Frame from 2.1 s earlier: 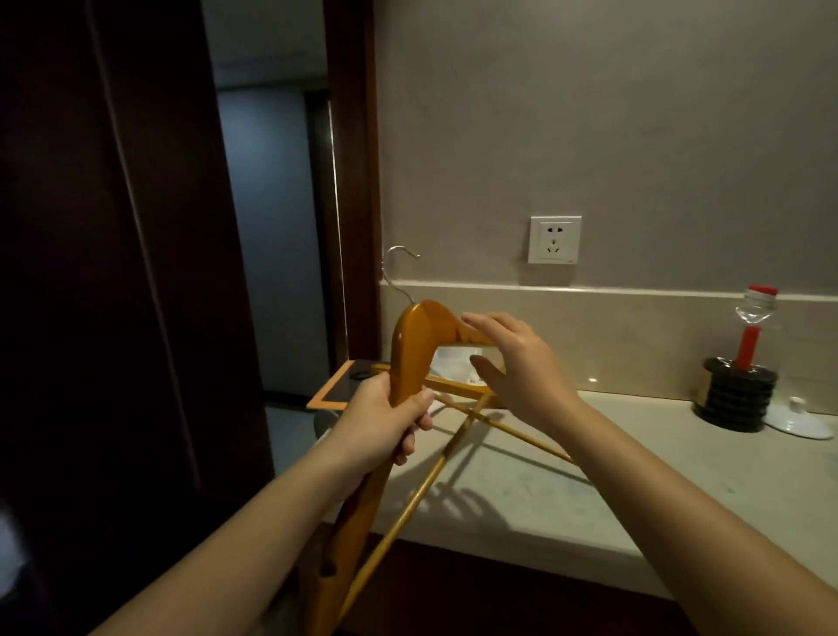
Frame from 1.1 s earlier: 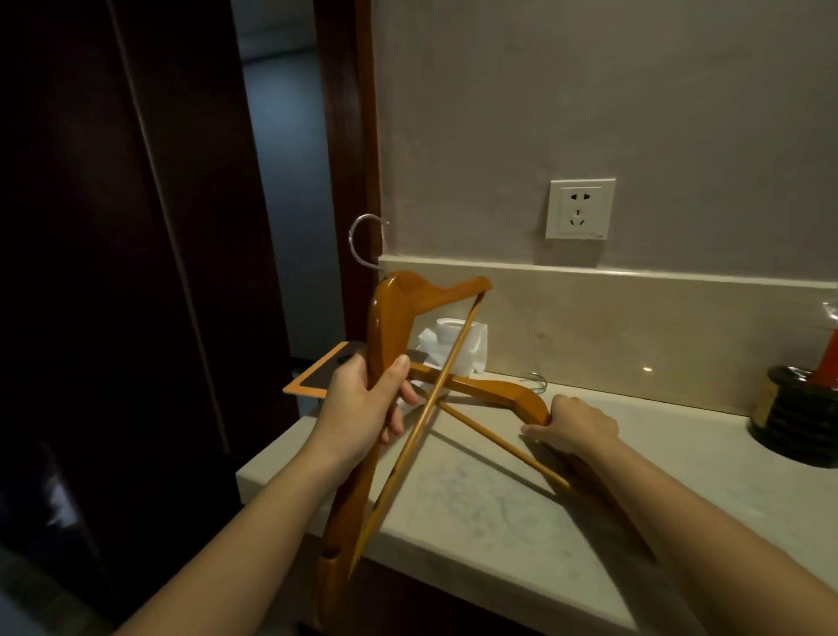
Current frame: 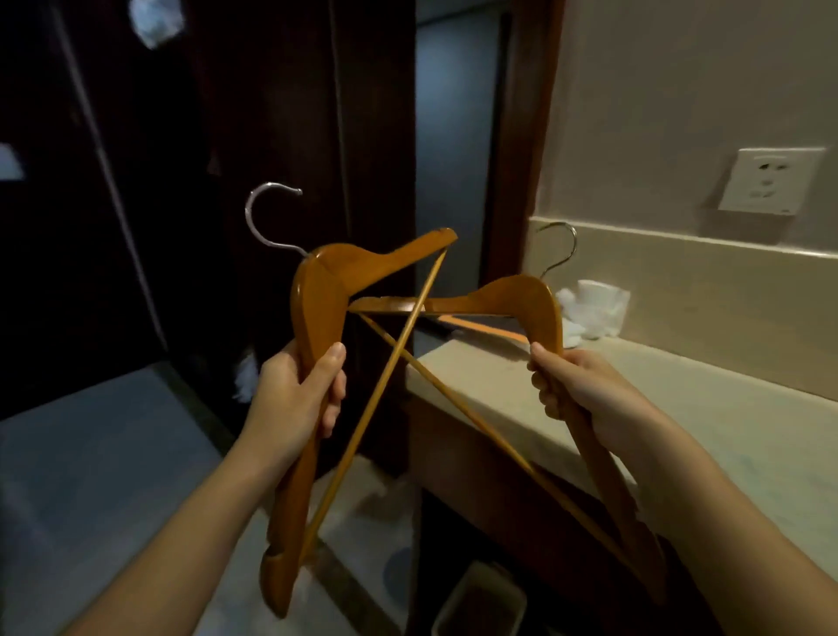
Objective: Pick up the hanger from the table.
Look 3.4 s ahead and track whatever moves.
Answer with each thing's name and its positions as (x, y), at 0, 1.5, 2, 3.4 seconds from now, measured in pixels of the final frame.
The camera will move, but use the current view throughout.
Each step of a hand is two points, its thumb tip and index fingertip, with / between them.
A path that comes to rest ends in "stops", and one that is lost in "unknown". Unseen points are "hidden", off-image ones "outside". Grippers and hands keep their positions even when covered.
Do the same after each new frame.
wooden hanger with metal hook: (323, 288) outside outside (20, 421)
wooden hanger with metal hook: (526, 299) (319, 595) (172, 523) (101, 368)
left hand: (338, 342)/(346, 369) outside outside (9, 427)/(8, 434)
right hand: (528, 344)/(522, 371) (361, 632)/outside (210, 546)/(218, 555) (128, 386)/(129, 392)

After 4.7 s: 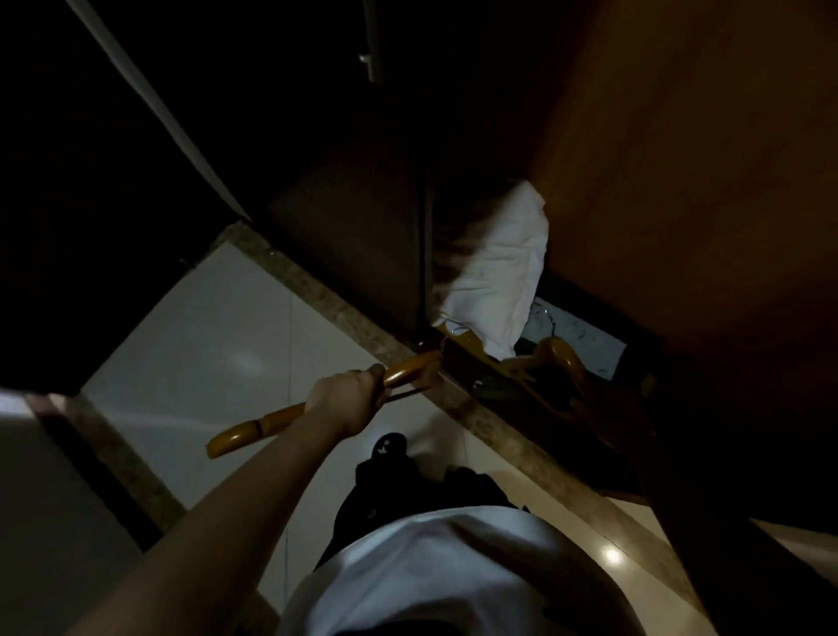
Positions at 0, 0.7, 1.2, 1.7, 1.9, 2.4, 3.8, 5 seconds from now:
wooden hanger with metal hook: (419, 365) (521, 292) outside hidden hidden hidden outside outside
wooden hanger with metal hook: (557, 357) (600, 225) outside hidden hidden hidden hidden hidden
left hand: (390, 383)/(376, 374) (429, 263)/(439, 232) (709, 94)/outside unknown
right hand: (569, 384)/(580, 385) (596, 290)/(608, 292) outside unknown

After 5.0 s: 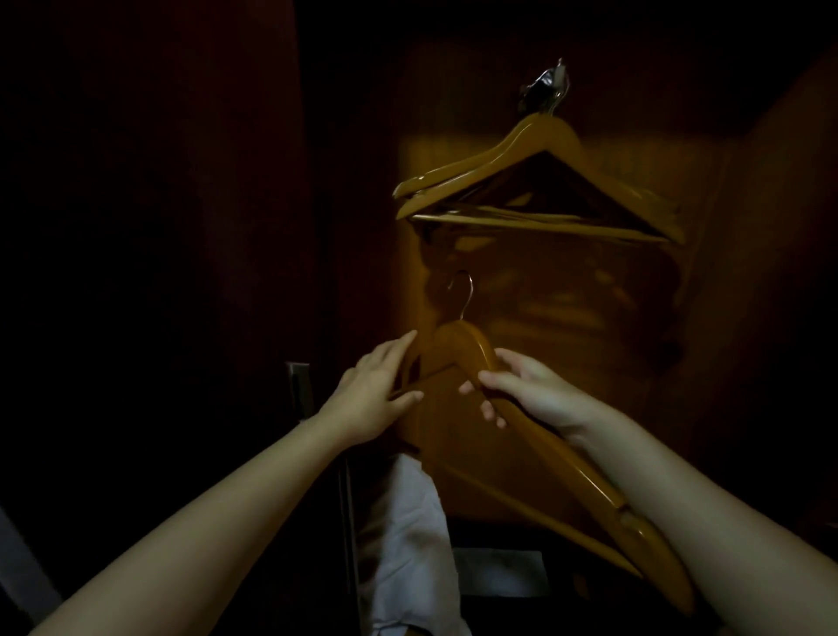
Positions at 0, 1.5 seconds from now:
wooden hanger with metal hook: (463, 344) (548, 126)
left hand: (425, 392)/(416, 325) (504, 155)/(504, 121)
right hand: (474, 375)/(467, 357) (575, 143)/(564, 100)

